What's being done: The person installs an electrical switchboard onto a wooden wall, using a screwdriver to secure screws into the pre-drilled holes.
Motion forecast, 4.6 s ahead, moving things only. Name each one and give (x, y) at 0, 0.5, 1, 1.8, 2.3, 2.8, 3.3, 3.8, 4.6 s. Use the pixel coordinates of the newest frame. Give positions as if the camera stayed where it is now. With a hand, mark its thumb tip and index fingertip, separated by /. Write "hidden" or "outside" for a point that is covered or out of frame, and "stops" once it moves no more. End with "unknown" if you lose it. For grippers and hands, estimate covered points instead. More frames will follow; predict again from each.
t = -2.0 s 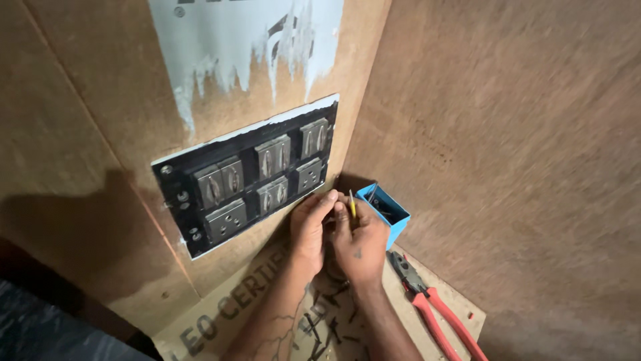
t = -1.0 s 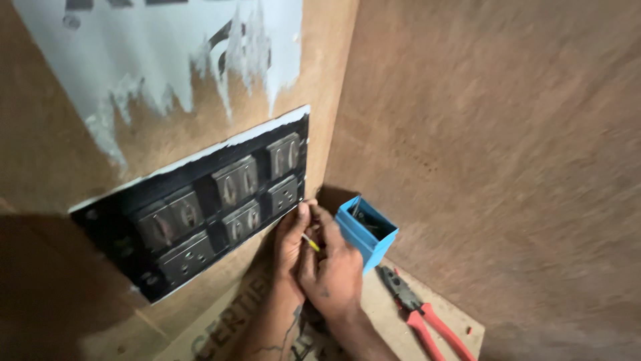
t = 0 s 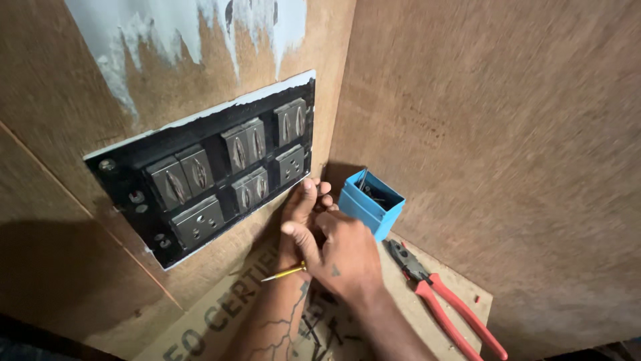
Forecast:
yellow screwdriver: (292, 271) (350, 208) (341, 216) (350, 219) (342, 215) (324, 197) (320, 190) (314, 191) (324, 193)
right hand: (291, 227)/(321, 237) (337, 218)/(339, 214) (338, 214)/(343, 208) (334, 219)/(348, 206) (329, 216)/(340, 199) (321, 216)/(328, 195) (326, 201)/(326, 183) (319, 199)/(331, 203) (326, 203)/(334, 206)

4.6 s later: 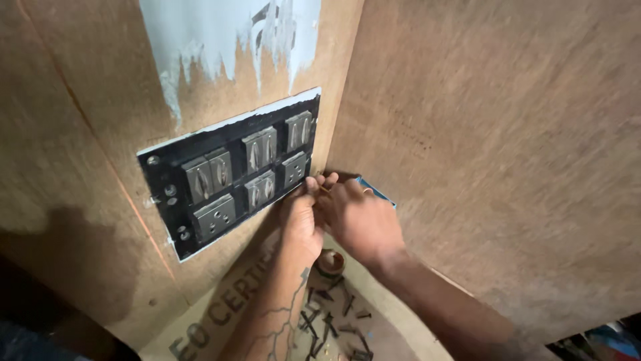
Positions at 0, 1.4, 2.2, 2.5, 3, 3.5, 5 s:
right hand: (328, 199)/(334, 203) (328, 198)/(336, 200) (328, 183)/(331, 195) (327, 197)/(328, 194) (320, 202)/(322, 188) (309, 195)/(316, 188) (331, 185)/(336, 205)

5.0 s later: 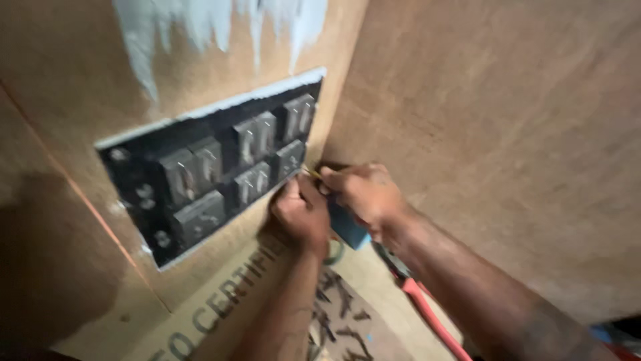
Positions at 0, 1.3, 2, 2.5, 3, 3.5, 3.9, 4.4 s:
yellow screwdriver: (317, 176) (313, 172) (310, 175) (318, 174) (308, 175) stops
left hand: (302, 170)/(309, 179) (294, 169)/(298, 171) (295, 170)/(297, 173) (295, 171)/(297, 170) (295, 172)/(300, 175) (292, 171)/(298, 177) (290, 171)/(299, 178) (294, 172)/(294, 172)
right hand: (327, 178)/(332, 200) (321, 184)/(331, 183) (320, 191)/(320, 166) (322, 185)/(332, 176) (327, 187)/(326, 183) (312, 187)/(318, 168) (314, 184)/(319, 189) (318, 193)/(320, 171)

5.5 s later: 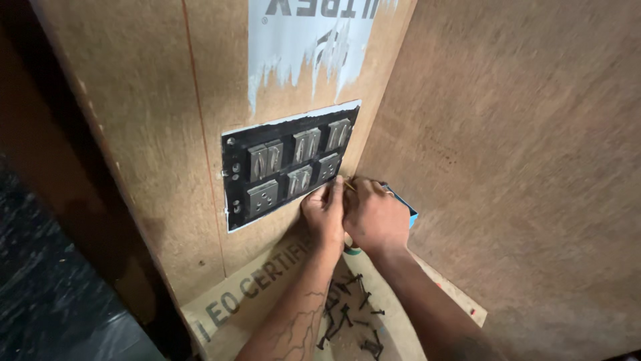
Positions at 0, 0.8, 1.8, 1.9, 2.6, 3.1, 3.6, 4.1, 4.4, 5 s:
yellow screwdriver: (350, 187) (345, 182) (386, 257) (396, 299) (386, 330) (398, 318) (353, 287) (369, 256) (307, 204) (272, 147)
left hand: (339, 180)/(345, 185) (337, 183)/(344, 182) (339, 187)/(350, 189) (343, 189)/(351, 191) (357, 189)/(367, 193) (359, 210)/(359, 218) (360, 214)/(360, 220) (355, 199)/(354, 203) (357, 193)/(358, 197) (315, 223)/(324, 221)
right hand: (350, 192)/(359, 196) (347, 198)/(357, 180) (374, 268)/(378, 274) (378, 302)/(390, 315) (375, 337)/(382, 326) (384, 316)/(387, 312) (338, 289)/(340, 281) (342, 254)/(337, 248) (261, 204)/(264, 194) (228, 149)/(230, 142)

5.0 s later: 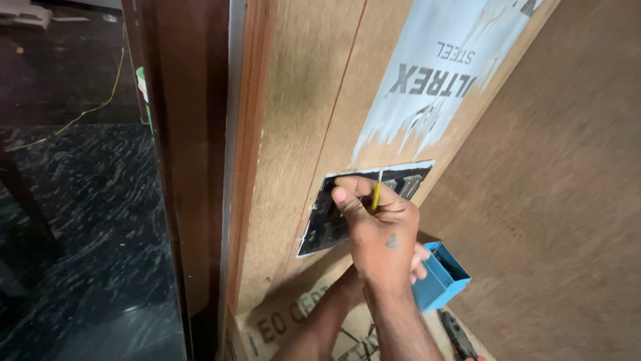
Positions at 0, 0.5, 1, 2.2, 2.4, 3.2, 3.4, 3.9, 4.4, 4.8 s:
yellow screwdriver: (376, 197) (373, 196) (376, 201) (414, 227) (389, 233) (381, 236) (371, 233) (350, 220) (357, 220) (355, 215)
left hand: (380, 269)/(387, 269) (312, 205)/(336, 207) (342, 190)/(357, 193) (338, 185)/(346, 180) (333, 187)/(342, 182) (334, 190)/(344, 186) (334, 191)/(345, 189) (328, 190)/(342, 189) (333, 185)/(345, 182) (333, 188)/(353, 181)
right hand: (339, 191)/(340, 185) (339, 195)/(343, 190) (354, 197)/(355, 182) (402, 240)/(402, 203) (372, 241)/(386, 229) (361, 234)/(376, 219) (358, 232)/(372, 224) (337, 251)/(363, 230) (366, 259)/(376, 235) (360, 260)/(372, 217)

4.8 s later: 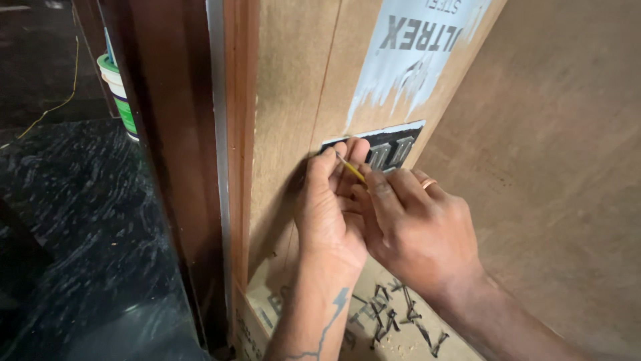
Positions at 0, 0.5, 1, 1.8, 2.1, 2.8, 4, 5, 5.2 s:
yellow screwdriver: (356, 172) (351, 172) (359, 167) (353, 170) (361, 177) (359, 171) (370, 178) (377, 182) (361, 170)
left hand: (331, 150)/(349, 142) (329, 154)/(337, 152) (334, 149)/(339, 148) (332, 150)/(337, 145) (332, 150)/(338, 148) (336, 146)/(335, 144) (337, 145)/(335, 148) (361, 165)/(384, 164) (351, 156)/(368, 155)
right hand: (364, 214)/(372, 172) (374, 184)/(369, 193) (372, 172)/(377, 179) (376, 170)/(375, 202) (378, 206)/(384, 186) (385, 205)/(379, 174) (384, 198)/(390, 193) (368, 189)/(387, 183) (375, 177)/(378, 185)

